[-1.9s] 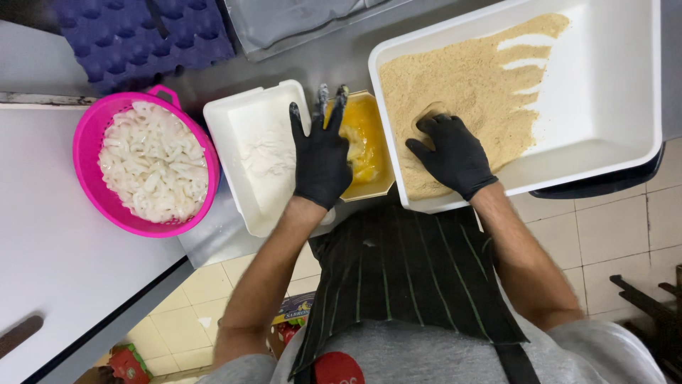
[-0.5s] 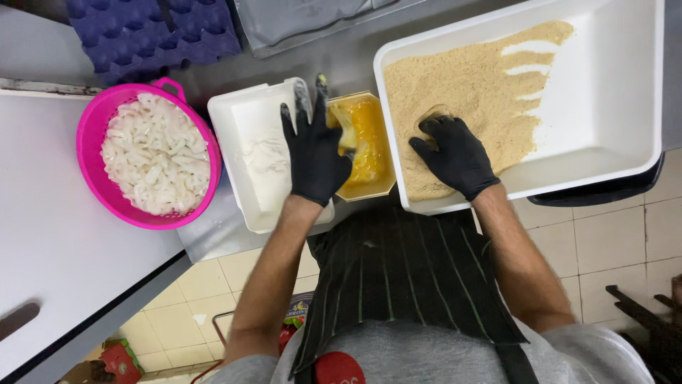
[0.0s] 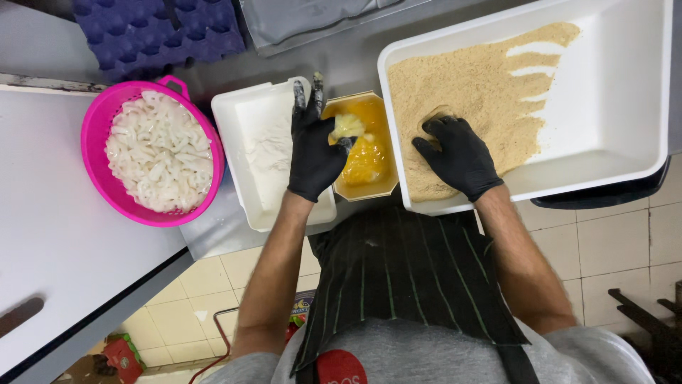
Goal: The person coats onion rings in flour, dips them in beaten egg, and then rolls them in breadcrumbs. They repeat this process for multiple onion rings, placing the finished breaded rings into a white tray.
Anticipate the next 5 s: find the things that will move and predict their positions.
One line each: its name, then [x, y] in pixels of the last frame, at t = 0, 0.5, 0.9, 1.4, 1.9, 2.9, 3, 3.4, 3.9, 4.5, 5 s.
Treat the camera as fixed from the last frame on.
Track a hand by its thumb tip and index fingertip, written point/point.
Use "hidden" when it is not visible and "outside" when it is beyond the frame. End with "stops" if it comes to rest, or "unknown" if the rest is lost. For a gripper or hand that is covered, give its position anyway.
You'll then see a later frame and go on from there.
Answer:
bunch of egg-coated rings: [347, 127] [344, 136] [369, 131] [365, 119] [359, 132] [359, 149] [346, 145] [342, 124] [359, 130] [351, 149] [339, 129]
large breaded ring: [437, 116] [436, 115] [436, 115] [438, 115] [438, 116] [434, 124] [452, 130] [459, 116] [454, 126] stops
left hand: [355, 142]/[352, 123] [357, 149]/[348, 133] [373, 148]/[368, 135] [382, 145]/[357, 131] [362, 153]/[352, 133] [367, 161]/[356, 144] [361, 160]/[356, 142] [365, 134]/[354, 128] [369, 147]/[362, 127] [362, 168]/[357, 143] [356, 151]/[349, 120]
right hand: [417, 145]/[425, 134] [415, 144]/[423, 133] [416, 145]/[423, 134] [416, 145]/[424, 132] [415, 144]/[424, 133] [421, 140]/[431, 126] [434, 128]/[434, 128] [500, 102]/[454, 127] [485, 108]/[441, 115] [480, 101]/[435, 102] [506, 97]/[444, 117]

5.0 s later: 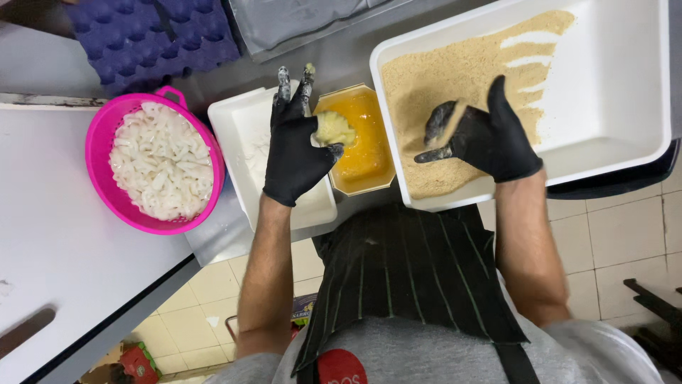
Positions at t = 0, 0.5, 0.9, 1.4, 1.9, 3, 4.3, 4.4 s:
bunch of egg-coated rings: [334, 129] [364, 139] [361, 134] [359, 133] [366, 130] stops
large breaded ring: [452, 124] [457, 123] [445, 98] [441, 101] [445, 107] [459, 103] [447, 91] [443, 109]
left hand: [351, 150]/[343, 120] [376, 154]/[365, 130] [373, 147]/[362, 129] [368, 148]/[360, 128] [375, 146]/[367, 127] [373, 143]/[362, 127] stops
right hand: [498, 88]/[437, 112] [508, 88]/[443, 115] [478, 87]/[437, 105] [476, 83]/[428, 107] [458, 100]/[428, 125] [455, 108]/[440, 125] [470, 78]/[436, 98] [491, 78]/[427, 101]

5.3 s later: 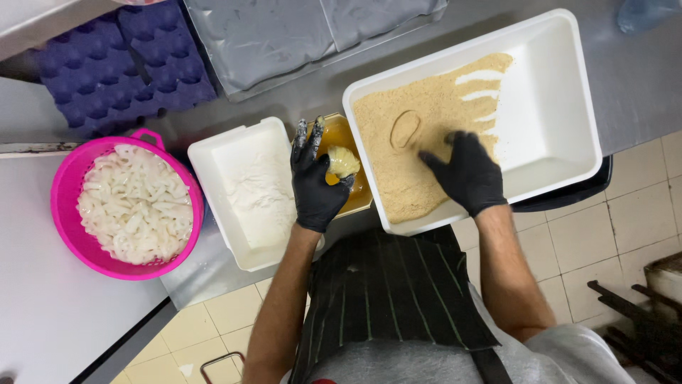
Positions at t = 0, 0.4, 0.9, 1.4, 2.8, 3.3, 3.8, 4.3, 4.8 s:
bunch of egg-coated rings: [342, 161] [343, 162] [342, 162] [342, 161] [367, 134] [411, 142] [419, 151] [344, 131] [326, 162]
large breaded ring: [405, 129] [408, 127] [424, 130] [433, 141] [505, 66] stops
small breaded ring: hidden hidden hidden hidden hidden hidden [416, 167] [400, 163] [404, 145]
left hand: [351, 170]/[339, 158] [351, 170]/[341, 159] [349, 171]/[339, 159] [349, 173]/[339, 161] [383, 144]/[382, 123] [426, 183]/[419, 146] [418, 192]/[435, 154] [374, 164]/[358, 143] [344, 168]/[332, 153]
right hand: [420, 162]/[446, 149] [390, 174]/[398, 150] [431, 143]/[414, 164] [438, 143]/[422, 171] [400, 207]/[395, 178] [451, 182]/[453, 167] [450, 177]/[454, 160] [413, 179]/[427, 153] [403, 162]/[400, 142]

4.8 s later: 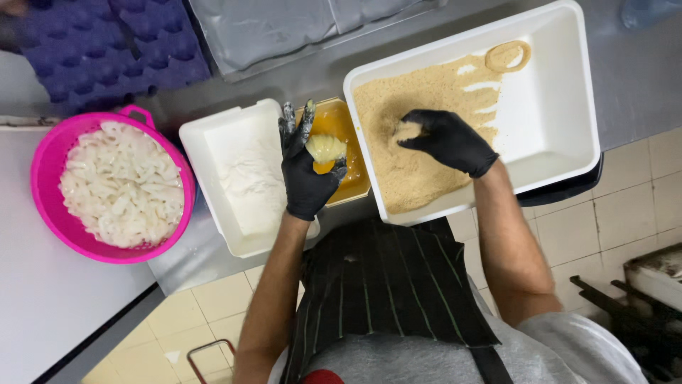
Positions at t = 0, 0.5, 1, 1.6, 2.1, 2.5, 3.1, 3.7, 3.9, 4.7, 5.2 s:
small breaded ring: [406, 131] [405, 137] [399, 127] [405, 139] [403, 149] [417, 164] [410, 166] [405, 169] [407, 172] [416, 144] [413, 150]
right hand: [405, 149]/[401, 128] [408, 171]/[423, 139] [385, 154]/[389, 120] [401, 164]/[405, 136] [411, 170]/[423, 127] [398, 191]/[396, 153] [399, 194]/[396, 162] [404, 197]/[401, 171] [410, 181]/[403, 168] [409, 146]/[402, 125] [413, 158]/[399, 136]

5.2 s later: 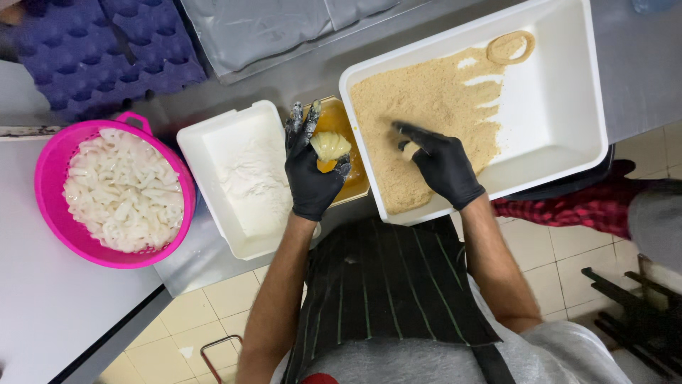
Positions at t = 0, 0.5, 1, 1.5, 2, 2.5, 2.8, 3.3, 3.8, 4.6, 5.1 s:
small breaded ring: [410, 150] [409, 153] [398, 167] [420, 142] [428, 126] [423, 127] [407, 163] [401, 169] [396, 172] [421, 144] [417, 149]
right hand: [410, 158]/[396, 136] [407, 159]/[395, 143] [395, 188]/[397, 179] [445, 130]/[405, 148] [456, 109]/[414, 140] [469, 111]/[424, 134] [396, 187]/[405, 172] [396, 191]/[392, 157] [398, 202]/[392, 180] [411, 144]/[398, 139] [403, 147]/[393, 134]

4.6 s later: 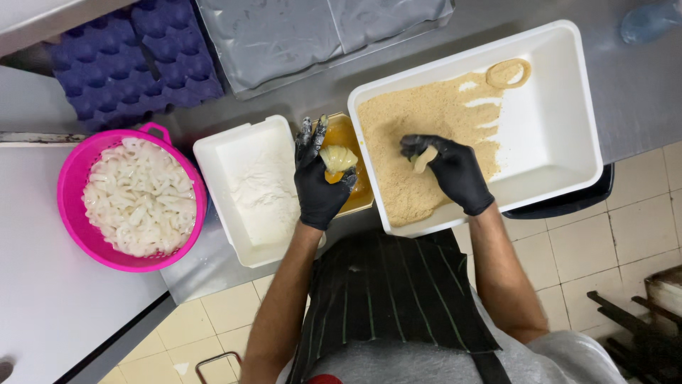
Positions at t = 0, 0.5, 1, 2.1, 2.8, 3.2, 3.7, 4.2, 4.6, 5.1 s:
bunch of egg-coated rings: [338, 158] [339, 158] [338, 159] [330, 154] [327, 153] [324, 153] [331, 152] [316, 155] [336, 154] [337, 155]
small breaded ring: [424, 159] [420, 163] [416, 163] [415, 145] [368, 167] [369, 179] [367, 178] [436, 149] [415, 177] [424, 154]
left hand: [354, 170]/[339, 147] [353, 171]/[338, 145] [354, 170]/[341, 151] [337, 174]/[327, 158] [366, 185]/[326, 146] [358, 182]/[325, 146] [363, 183]/[333, 147] [345, 176]/[321, 156] [354, 168]/[338, 153] [358, 160]/[339, 145]
right hand: [414, 159]/[402, 154] [407, 162]/[397, 150] [403, 164]/[393, 151] [426, 152]/[412, 146] [407, 183]/[372, 179] [405, 186]/[370, 189] [384, 214]/[369, 189] [424, 180]/[431, 158] [409, 204]/[411, 191] [410, 188]/[426, 162]

